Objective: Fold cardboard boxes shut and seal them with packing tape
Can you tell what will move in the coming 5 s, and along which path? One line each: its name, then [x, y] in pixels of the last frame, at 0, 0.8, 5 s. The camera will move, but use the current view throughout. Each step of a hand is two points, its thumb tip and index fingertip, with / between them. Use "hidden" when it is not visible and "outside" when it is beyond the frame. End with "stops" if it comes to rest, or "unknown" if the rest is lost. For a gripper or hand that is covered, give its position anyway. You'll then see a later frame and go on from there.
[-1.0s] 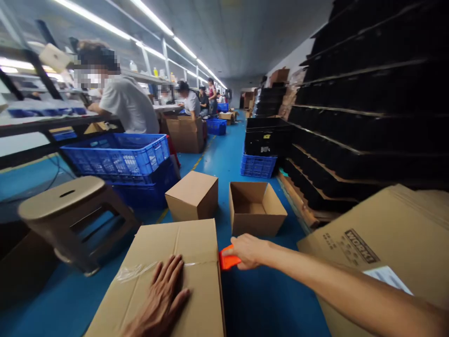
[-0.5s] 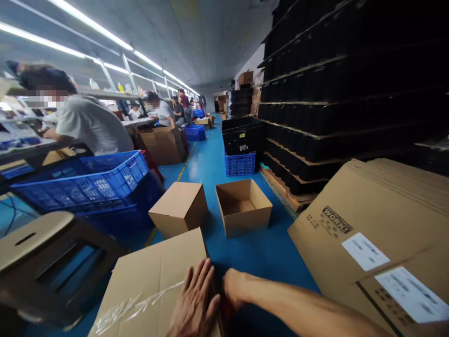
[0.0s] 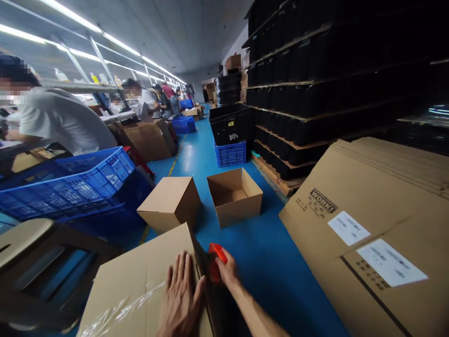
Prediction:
orange tape dispenser: [217, 260] [136, 291] hidden
brown cardboard box with taped seam: [144, 292] [148, 314] [94, 312]
left hand: [199, 279]/[189, 255] [94, 314]/[76, 327] [148, 239]/[150, 241]
right hand: [217, 249]/[217, 243] [160, 291]/[146, 268] unknown

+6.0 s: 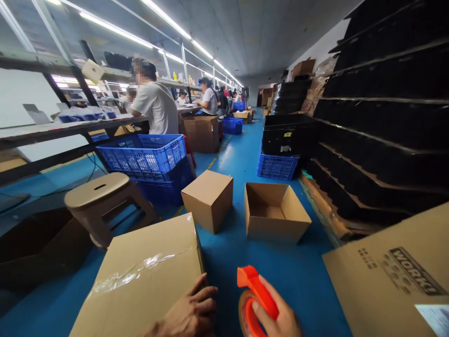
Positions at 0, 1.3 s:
orange tape dispenser: [255, 301] [236, 326]
brown cardboard box with taped seam: [144, 279] [154, 274]
left hand: [216, 335]/outside [200, 284]/[212, 279]
right hand: [260, 295]/[258, 278] [234, 333]/[240, 322]

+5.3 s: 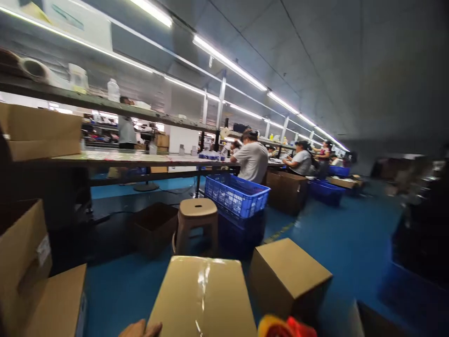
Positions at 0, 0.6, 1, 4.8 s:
orange tape dispenser: hidden outside [282, 336] hidden
brown cardboard box with taped seam: hidden [218, 316] [208, 313] [208, 307]

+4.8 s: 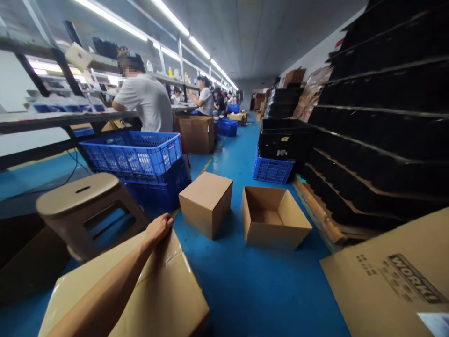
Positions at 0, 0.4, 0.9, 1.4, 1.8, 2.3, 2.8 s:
orange tape dispenser: hidden [209, 249] [210, 289] [211, 287] [230, 308] outside [242, 335]
brown cardboard box with taped seam: [130, 290] [132, 285] [127, 285] [134, 280] [132, 284] [143, 283] [132, 285]
left hand: [173, 216]/[173, 221] [176, 218]/[178, 223] [176, 219]/[178, 218] [182, 225]/[180, 229] [181, 225]/[178, 229] [204, 266]/[203, 265] [205, 309]/[221, 298]

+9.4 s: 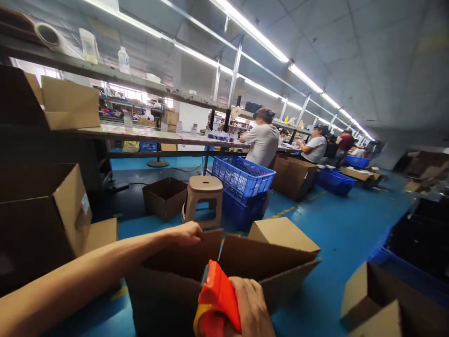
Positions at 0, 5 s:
orange tape dispenser: [216, 300] [262, 294]
printed brown cardboard box: [217, 276] [262, 259]
left hand: [198, 240]/[194, 245] [247, 277]/[239, 287]
right hand: [223, 307]/[223, 285] [274, 305]/[279, 288]

